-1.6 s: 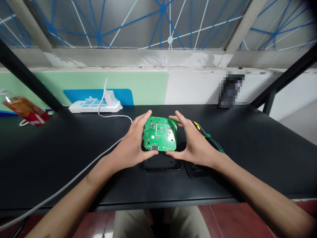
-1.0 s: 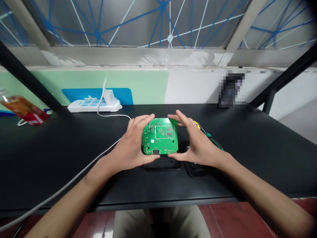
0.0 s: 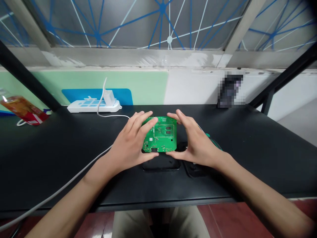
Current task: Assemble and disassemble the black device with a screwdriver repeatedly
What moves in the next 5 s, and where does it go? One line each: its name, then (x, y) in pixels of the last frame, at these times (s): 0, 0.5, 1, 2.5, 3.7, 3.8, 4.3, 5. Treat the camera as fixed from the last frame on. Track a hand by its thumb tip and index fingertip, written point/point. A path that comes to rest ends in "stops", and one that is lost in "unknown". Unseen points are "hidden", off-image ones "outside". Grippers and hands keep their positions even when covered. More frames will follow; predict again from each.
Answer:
green circuit board: (160, 135) (162, 137) (151, 133) (162, 136) (160, 150) stops
left hand: (157, 152)/(160, 119) (156, 149)/(165, 122) (158, 156)/(143, 105) (153, 178)/(151, 122) (150, 170)/(151, 133) (150, 170)/(152, 133) (151, 171)/(151, 134) (151, 172)/(154, 140)
right hand: (169, 152)/(177, 109) (166, 157)/(177, 116) (169, 150)/(175, 111) (176, 147)/(177, 111) (177, 158)/(168, 123) (177, 158)/(168, 124) (177, 158)/(168, 127) (176, 160)/(166, 131)

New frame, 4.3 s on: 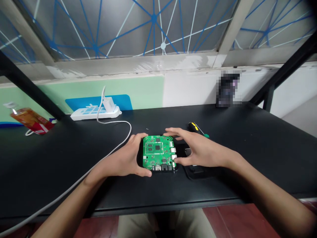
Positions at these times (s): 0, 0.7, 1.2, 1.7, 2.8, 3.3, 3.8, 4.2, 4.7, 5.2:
green circuit board: (159, 153) (158, 155) (158, 156) (157, 156) (155, 168) stops
black device cover with white label: (197, 170) (197, 170) (197, 170) (197, 170) (197, 170) (194, 169) (166, 156) (150, 148) (145, 153) (147, 149)
left hand: (151, 174)/(150, 138) (151, 176)/(153, 143) (151, 177)/(154, 144) (151, 177)/(153, 147) (148, 176)/(150, 146) (149, 177)/(150, 146) (155, 170)/(152, 133) (156, 166)/(147, 118) (155, 164)/(148, 122) (150, 162)/(143, 121)
right hand: (176, 161)/(165, 130) (175, 162)/(164, 134) (173, 161)/(163, 135) (173, 158)/(164, 136) (207, 180)/(190, 139) (205, 180)/(191, 136) (178, 167)/(173, 116) (159, 161)/(158, 113) (156, 165)/(153, 119) (165, 161)/(163, 115)

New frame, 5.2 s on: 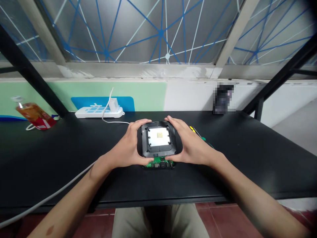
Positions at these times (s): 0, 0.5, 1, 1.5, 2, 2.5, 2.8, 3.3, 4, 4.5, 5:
left hand: (152, 160)/(149, 120) (152, 159)/(152, 122) (152, 158)/(153, 124) (153, 160)/(153, 123) (158, 161)/(160, 125) (159, 159)/(164, 128) (162, 162)/(152, 118) (165, 171)/(150, 115) (160, 166)/(147, 115) (157, 162)/(151, 118) (156, 162)/(155, 125)
right hand: (166, 159)/(167, 116) (166, 159)/(168, 116) (166, 160)/(169, 116) (167, 162)/(170, 116) (163, 165)/(167, 120) (161, 168)/(165, 124) (161, 177)/(170, 117) (158, 175)/(164, 117) (162, 170)/(170, 115) (165, 161)/(172, 113) (165, 163)/(170, 115)

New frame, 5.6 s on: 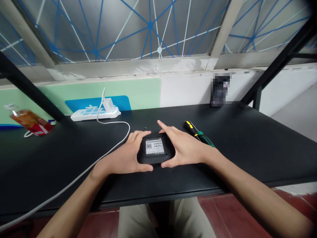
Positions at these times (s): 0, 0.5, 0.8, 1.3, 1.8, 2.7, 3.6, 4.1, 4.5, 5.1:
black device cover with white label: (155, 147) (154, 148) (156, 149) (155, 149) (155, 149) (156, 155) stops
yellow and black screwdriver: (191, 128) (191, 128) (191, 128) (191, 128) (191, 128) (190, 127) (185, 116) (181, 114) (179, 116) (184, 115)
left hand: (152, 169)/(151, 133) (151, 168)/(151, 133) (152, 168)/(151, 134) (153, 169)/(151, 133) (152, 164)/(148, 135) (152, 176)/(152, 145) (152, 179)/(152, 147) (153, 179)/(156, 144) (152, 183)/(156, 144) (152, 179)/(156, 143)
right hand: (163, 168)/(158, 121) (163, 171)/(158, 123) (163, 173)/(160, 125) (163, 169)/(159, 127) (162, 169)/(159, 129) (182, 116)/(184, 116) (182, 112)/(182, 103) (180, 113)/(187, 104) (178, 115)/(185, 106) (186, 106)/(191, 102)

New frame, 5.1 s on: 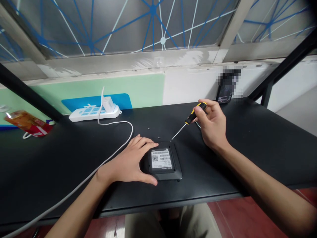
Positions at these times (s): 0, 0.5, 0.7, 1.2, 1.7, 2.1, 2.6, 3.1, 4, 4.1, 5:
black device cover with white label: (161, 160) (161, 160) (161, 159) (161, 160) (161, 159) (161, 160) (161, 160) (161, 160) (159, 154) (159, 154) (162, 153)
yellow and black screwdriver: (191, 118) (187, 121) (187, 120) (186, 120) (189, 119) (185, 119) (181, 121) (178, 123) (185, 127) (185, 127) (181, 129)
small silver screw: (170, 140) (170, 146) (170, 147) (169, 146) hidden hidden hidden hidden hidden hidden hidden
small silver screw: (159, 138) (159, 138) (159, 138) (159, 138) (159, 138) (159, 138) (159, 138) (158, 137) (173, 159) (172, 159) hidden
left hand: (158, 186)/(160, 146) (158, 185)/(159, 146) (158, 184)/(159, 146) (158, 184)/(160, 145) (158, 185)/(160, 145) (156, 187)/(159, 145) (155, 186)/(159, 144) (155, 186)/(158, 145) (151, 173)/(155, 140) (151, 173)/(155, 140) (167, 189)/(172, 161)
right hand: (194, 107)/(199, 103) (189, 111)/(192, 106) (189, 111)/(192, 106) (187, 114)/(191, 106) (192, 114)/(196, 103) (189, 116)/(194, 106) (184, 121)/(190, 111) (181, 122)/(187, 113) (188, 114)/(188, 108) (186, 115)/(186, 109) (182, 120)/(182, 112)

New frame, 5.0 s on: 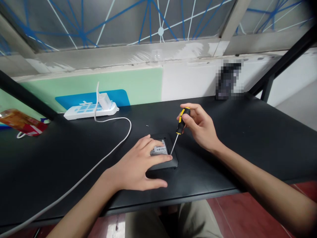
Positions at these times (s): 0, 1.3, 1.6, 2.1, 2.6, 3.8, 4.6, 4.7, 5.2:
yellow and black screwdriver: (181, 126) (169, 122) (173, 119) (168, 129) (167, 131) (181, 121) (184, 118) stops
small silver screw: (147, 125) (147, 127) (148, 130) (149, 153) (147, 158) hidden hidden hidden hidden
left hand: (166, 187)/(171, 159) (151, 176)/(148, 137) stops
right hand: (182, 116)/(182, 108) (169, 124)/(179, 118) (176, 117)/(185, 111) (172, 122)/(173, 116) (171, 125)/(172, 118) (185, 112)/(189, 104) (191, 110)/(192, 98) (193, 110)/(192, 96) (191, 111)/(192, 95)

